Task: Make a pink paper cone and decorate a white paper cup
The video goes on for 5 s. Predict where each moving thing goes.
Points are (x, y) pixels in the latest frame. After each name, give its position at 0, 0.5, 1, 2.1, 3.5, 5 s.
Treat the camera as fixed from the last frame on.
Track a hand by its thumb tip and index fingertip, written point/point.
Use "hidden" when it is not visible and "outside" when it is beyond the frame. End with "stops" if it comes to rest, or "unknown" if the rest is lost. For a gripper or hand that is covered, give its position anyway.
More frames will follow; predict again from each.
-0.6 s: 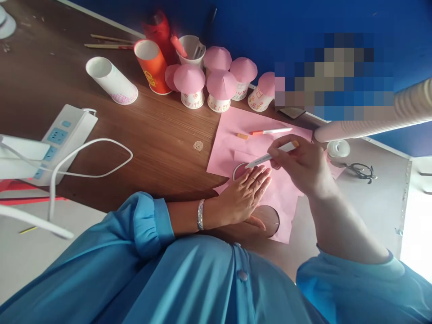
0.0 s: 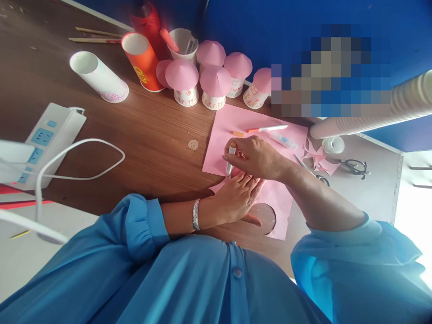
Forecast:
white marker with orange tip: (230, 159) (229, 159) (228, 158) (319, 173) (321, 170) (300, 166)
pink paper with traced circle: (269, 196) (269, 195) (269, 194) (272, 189) (308, 195) (308, 195)
left hand: (263, 226)/(263, 176) (264, 226)/(264, 175) (264, 225)/(265, 175) (260, 222)/(267, 177) (238, 133)/(238, 131) (253, 141)/(252, 139)
right hand: (227, 156)/(231, 160) (225, 153)/(228, 157) (224, 149)/(227, 153) (355, 174)/(341, 175) (334, 184)/(325, 177) (315, 175)/(305, 171)

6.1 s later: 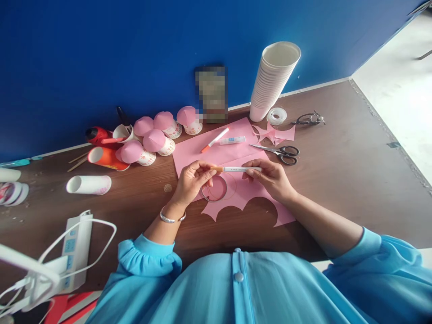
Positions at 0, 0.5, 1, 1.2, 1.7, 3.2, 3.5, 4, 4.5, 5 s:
white marker with orange tip: (240, 169) (236, 174) (209, 141) (204, 140) (207, 142) stops
orange marker cap: (217, 168) (220, 174) (191, 148) (190, 150) (195, 152) stops
metal ring: (214, 188) (214, 188) (214, 188) (214, 188) (214, 188) (194, 163) (191, 170) stops
pink paper with traced circle: (242, 188) (242, 188) (242, 188) (242, 188) (237, 187) (243, 184) (240, 172) (206, 152) (211, 155) (223, 159)
left hand: (217, 171)/(214, 169) (221, 180)/(219, 177) (195, 151)/(190, 149) (192, 149)/(189, 148) (215, 205)/(218, 173) (209, 170)/(213, 172) (202, 165)/(199, 168) (178, 165)/(175, 165) (186, 169)/(185, 167) (205, 174)/(202, 165)
right hand: (246, 170)/(243, 170) (247, 169)/(248, 176) (254, 159)/(253, 150) (247, 169)/(245, 168) (240, 179)/(235, 181) (293, 152)/(285, 149) (292, 155)/(284, 148) (291, 157)/(281, 149) (297, 160)/(289, 153) (277, 170)/(274, 156)

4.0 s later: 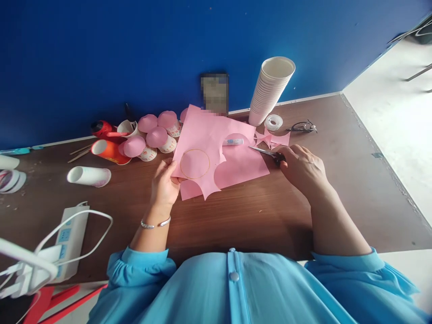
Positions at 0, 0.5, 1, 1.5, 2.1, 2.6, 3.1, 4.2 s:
pink paper with traced circle: (206, 148) (210, 151) (220, 155) (226, 161) (248, 153) (256, 150) (205, 146) (183, 155)
black-handled scissors: (273, 156) (280, 155) (270, 161) (266, 159) (247, 170) (255, 167) (247, 174) (231, 191)
left hand: (178, 160)/(176, 161) (186, 165)/(185, 163) (204, 170)/(202, 162) (215, 173)/(214, 169) (224, 184)/(216, 165) (239, 171)/(232, 184) (176, 159)/(180, 158) (170, 165)/(178, 158)
right hand: (285, 161)/(276, 153) (290, 164)/(283, 157) (271, 170)/(268, 158) (270, 163)/(261, 160) (252, 172)/(244, 173) (264, 170)/(250, 172) (255, 180)/(245, 178) (241, 206)/(232, 194)

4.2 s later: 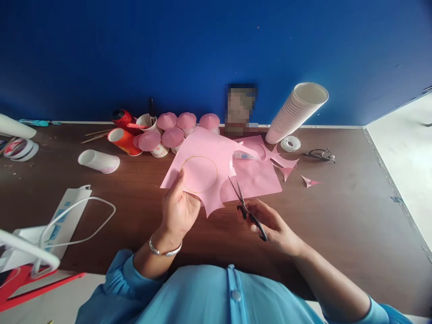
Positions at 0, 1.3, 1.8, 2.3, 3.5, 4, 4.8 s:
pink paper with traced circle: (207, 164) hidden (220, 173) hidden (214, 170) (216, 173) (222, 181)
right hand: (250, 226)/(239, 210) (244, 215)/(233, 211) (242, 216)/(232, 213) (241, 214)/(232, 216) (245, 215)/(236, 215) (247, 216)/(239, 219) (247, 213)/(239, 215)

